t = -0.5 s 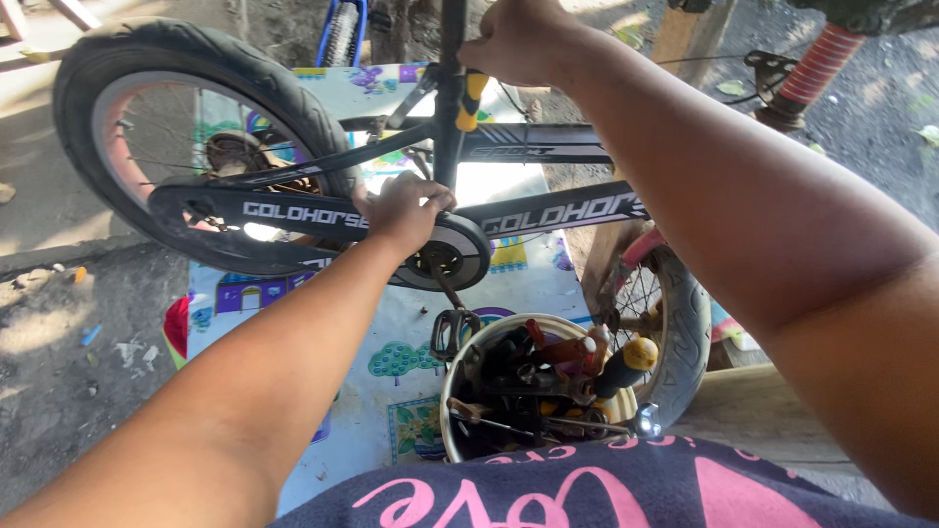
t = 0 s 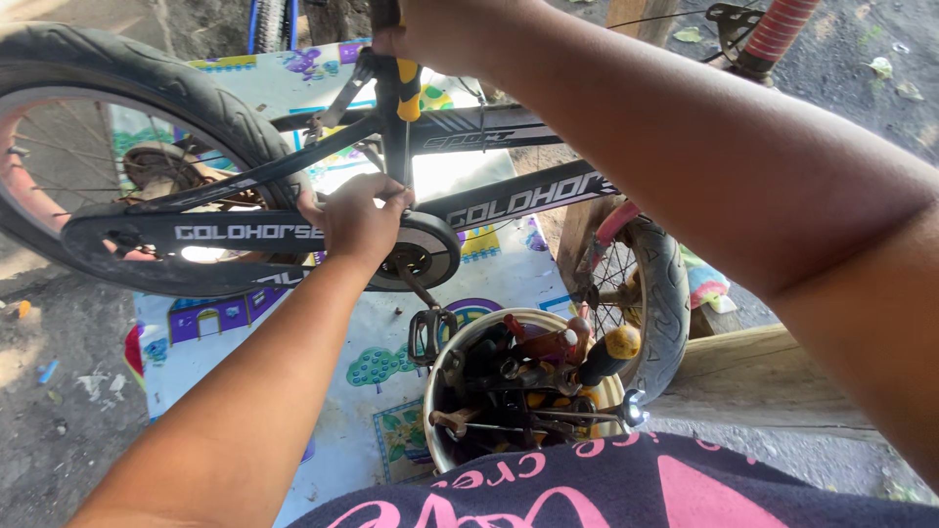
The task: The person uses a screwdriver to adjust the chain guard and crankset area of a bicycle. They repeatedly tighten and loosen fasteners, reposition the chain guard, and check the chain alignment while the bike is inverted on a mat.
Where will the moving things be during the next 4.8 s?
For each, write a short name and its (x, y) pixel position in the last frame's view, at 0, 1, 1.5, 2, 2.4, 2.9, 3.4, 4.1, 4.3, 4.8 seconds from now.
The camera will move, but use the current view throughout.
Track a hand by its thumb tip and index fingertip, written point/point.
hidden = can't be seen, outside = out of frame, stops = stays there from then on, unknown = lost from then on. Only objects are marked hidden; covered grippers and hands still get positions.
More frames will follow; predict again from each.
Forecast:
yellow and black screwdriver: (409, 91) (405, 89) (409, 94) (403, 95) (421, 107) (410, 77) (407, 88) (404, 95) (497, 105) (483, 342)
right hand: (376, 47)/(390, 26) (384, 62)/(397, 21) (382, 37)/(402, 26) (388, 65)/(394, 27) (413, 79)/(444, 60) (404, 25)/(390, 14) (365, 31)/(416, 22) (375, 74)/(388, 37) (479, 56)/(487, 49) (568, 342)/(556, 306)

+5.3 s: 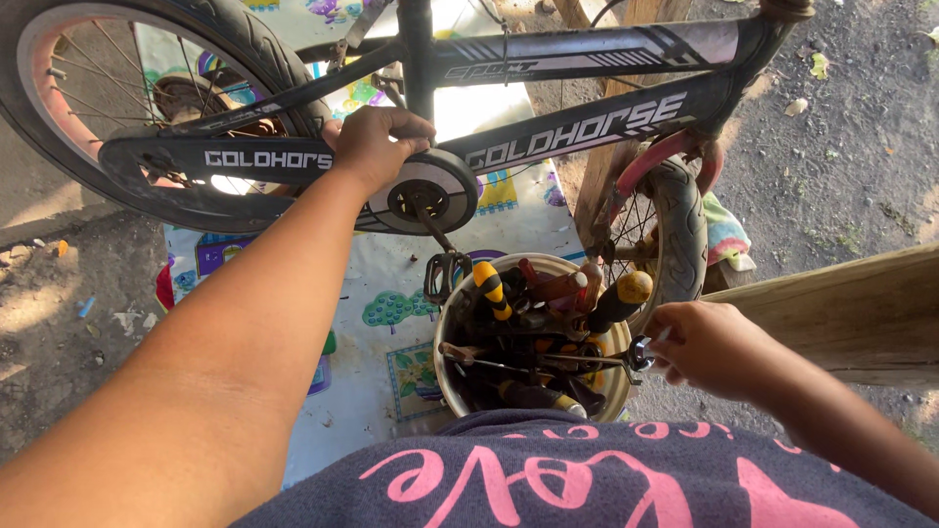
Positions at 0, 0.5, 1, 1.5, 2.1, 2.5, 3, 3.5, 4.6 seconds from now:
chrome socket wrench: (607, 359) (577, 359) (575, 363) hidden hidden hidden hidden hidden hidden
left hand: (429, 145)/(429, 137) (427, 141)/(428, 133) (427, 142)/(429, 135) (427, 143)/(432, 134) (429, 144)/(434, 138) (427, 145)/(432, 138) (415, 143)/(433, 127) (405, 302)/(416, 278) (426, 384)/(431, 361)
right hand: (648, 341)/(655, 344) (587, 372)/(600, 363) (603, 356)/(604, 358) (605, 358)/(589, 349) (596, 362)/(568, 346) (604, 357)/(585, 353) (603, 360)/(587, 356) (589, 369)/(558, 341) (610, 381)/(603, 367)

